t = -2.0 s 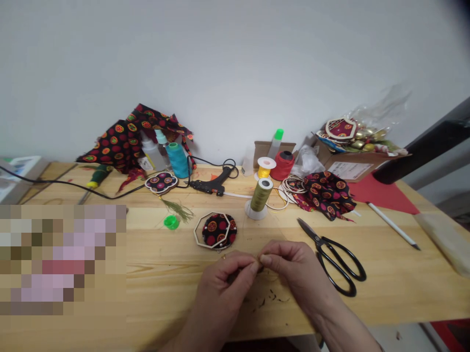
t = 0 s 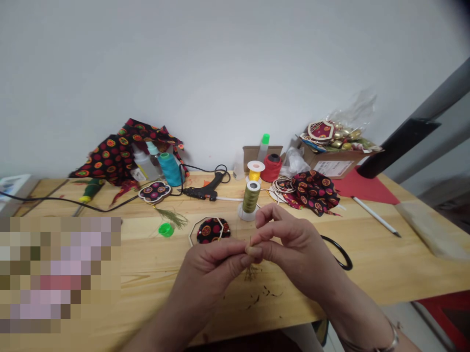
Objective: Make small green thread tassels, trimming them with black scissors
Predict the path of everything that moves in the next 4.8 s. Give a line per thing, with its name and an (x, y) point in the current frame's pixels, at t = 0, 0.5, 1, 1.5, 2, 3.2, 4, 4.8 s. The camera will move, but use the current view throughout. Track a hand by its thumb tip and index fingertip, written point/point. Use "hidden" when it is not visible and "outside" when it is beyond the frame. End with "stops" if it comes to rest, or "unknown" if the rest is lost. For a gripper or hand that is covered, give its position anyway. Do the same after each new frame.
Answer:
green thread tassel bundle: (250, 264) (247, 257) (233, 239) (230, 241) (229, 237) (216, 249) (226, 246) (239, 263)
left hand: (256, 254)/(263, 252) (250, 249)/(254, 251) (236, 241)/(238, 243) (215, 229)/(215, 230) (205, 228)/(201, 225) (214, 243)/(215, 245) (205, 243)/(201, 244) (190, 288)/(195, 273)
right hand: (247, 245)/(247, 247) (251, 239)/(241, 219) (233, 253)/(222, 259) (249, 249)/(245, 263) (259, 241)/(261, 253) (255, 239)/(239, 222) (258, 240)/(256, 245) (268, 231)/(268, 242)

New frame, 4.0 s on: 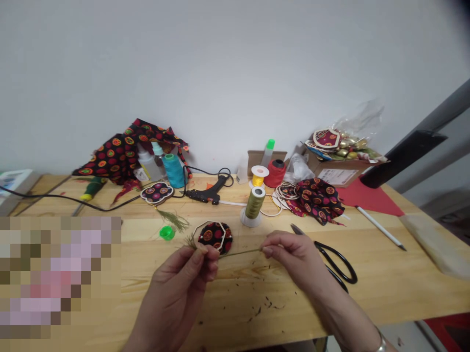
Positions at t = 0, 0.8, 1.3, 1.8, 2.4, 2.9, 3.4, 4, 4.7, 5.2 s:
green thread tassel bundle: (231, 254) (244, 273) (251, 274) (253, 267) (245, 266) (239, 266) (246, 270) (248, 274) (225, 290) (214, 292)
black scissors: (329, 258) (329, 258) (329, 258) (329, 258) (319, 256) (319, 282) (301, 288) (277, 296) (283, 318) (324, 263)
left hand: (210, 250)/(206, 251) (194, 299)/(199, 282) (245, 250)/(258, 239) (254, 269)/(260, 289) (250, 262)/(253, 274) (242, 261)/(247, 270) (250, 266)/(251, 289) (253, 270)/(255, 294) (229, 259)/(232, 266) (219, 252)/(222, 257)
right hand: (263, 248)/(260, 254) (274, 240)/(274, 251) (263, 260)/(261, 276) (258, 261)/(257, 276) (322, 262)/(316, 250) (316, 294)/(310, 276) unknown

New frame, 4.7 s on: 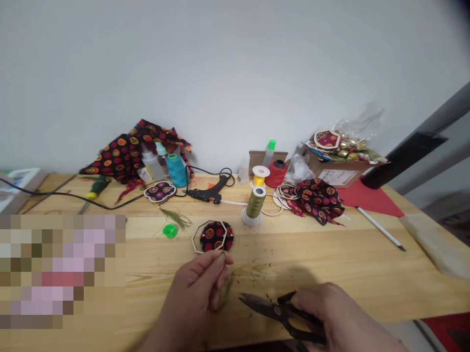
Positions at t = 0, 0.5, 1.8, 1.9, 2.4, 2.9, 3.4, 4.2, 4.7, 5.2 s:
green thread tassel bundle: (226, 286) (216, 287) (212, 286) (211, 283) (208, 279) (214, 239) (252, 238) (248, 242) (252, 246) (254, 248)
black scissors: (283, 313) (323, 261) (329, 264) stops
single green thread strand: hidden hidden (277, 206) (276, 187) (272, 195) (267, 207) (260, 234) (258, 235) (257, 253) (259, 233)
left hand: (231, 256)/(233, 263) (221, 249)/(224, 254) (215, 247)/(216, 250) (215, 245)/(215, 250) (217, 246)/(219, 256) (220, 235)/(228, 247) (258, 237)/(261, 251) (259, 237)/(258, 252) (259, 240)/(262, 253) (262, 244)/(266, 266)
right hand: (307, 340)/(308, 342) (334, 266)/(328, 265) (291, 219)/(296, 232) (298, 193)/(303, 208) unknown

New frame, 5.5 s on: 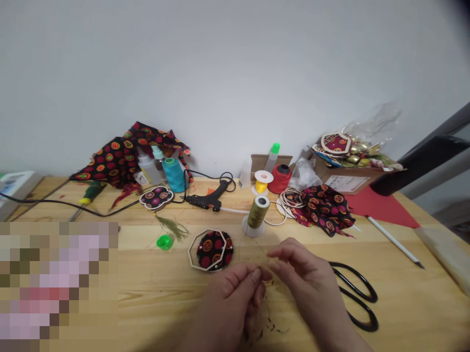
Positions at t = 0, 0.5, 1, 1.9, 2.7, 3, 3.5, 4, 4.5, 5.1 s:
green thread tassel bundle: (259, 271) (262, 275) (267, 283) (270, 282) (265, 279) (261, 283) (261, 283) (264, 282) (264, 275) (264, 278)
left hand: (271, 268)/(268, 288) (268, 270)/(263, 300) (271, 279)/(275, 304) (272, 282)/(278, 298) (265, 276)/(267, 257) (261, 278)/(252, 243) (263, 283)/(256, 250) (267, 273)/(256, 250) (269, 268)/(251, 242) (261, 275)/(247, 239)
right hand: (270, 258)/(268, 259) (265, 279)/(260, 265) (265, 282)/(261, 279) (270, 269)/(272, 283) (265, 280)/(265, 305) (260, 282)/(255, 279) (264, 278)/(261, 292) (267, 272)/(270, 300) (270, 280)/(265, 271) (263, 279)/(266, 290)

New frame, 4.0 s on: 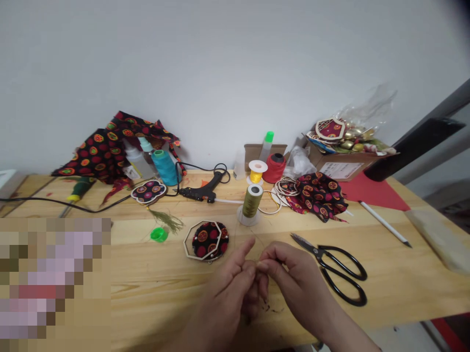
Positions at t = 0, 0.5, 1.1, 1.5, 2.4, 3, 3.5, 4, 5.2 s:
green thread tassel bundle: (257, 267) (257, 260) (257, 263) (259, 264) (269, 246) (256, 274) (246, 284) (244, 284) (231, 258)
left hand: (259, 258)/(251, 238) (260, 254)/(245, 231) (253, 260)/(241, 228) (256, 262)/(244, 229) (244, 262)/(251, 248) (261, 270)/(264, 280) (254, 258)/(255, 263) (250, 252)/(253, 254) (237, 255)/(239, 266)
right hand: (259, 258)/(263, 283) (263, 265)/(258, 257) (255, 264)/(258, 274) (258, 263)/(264, 276) (287, 227)/(288, 232) (266, 293)/(260, 302) (251, 345)/(256, 342) outside (334, 268)/(327, 254)

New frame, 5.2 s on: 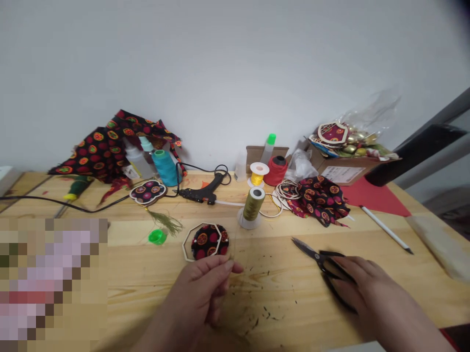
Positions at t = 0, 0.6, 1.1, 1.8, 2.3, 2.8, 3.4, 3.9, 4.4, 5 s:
green thread tassel bundle: (232, 263) (235, 274) (238, 278) (240, 281) (216, 314) (223, 320) (226, 323) (227, 322) (218, 311) (220, 313)
black scissors: (329, 267) (316, 289) (281, 313) (271, 304) hidden hidden (329, 267) (327, 295) stops
single green thread strand: hidden hidden hidden hidden hidden hidden hidden hidden (247, 240) (314, 95)
left hand: (239, 260)/(241, 272) (243, 271)/(247, 282) (243, 279)/(248, 289) (245, 281)/(249, 298) (219, 261)/(221, 267) (222, 263)/(225, 268) (223, 265)/(230, 273) (226, 270)/(229, 276) (224, 268)/(228, 279) (221, 273)/(228, 286)
right hand: (336, 275)/(329, 261) (321, 302)/(312, 292) outside/(272, 338) (275, 340)/(275, 341) unknown

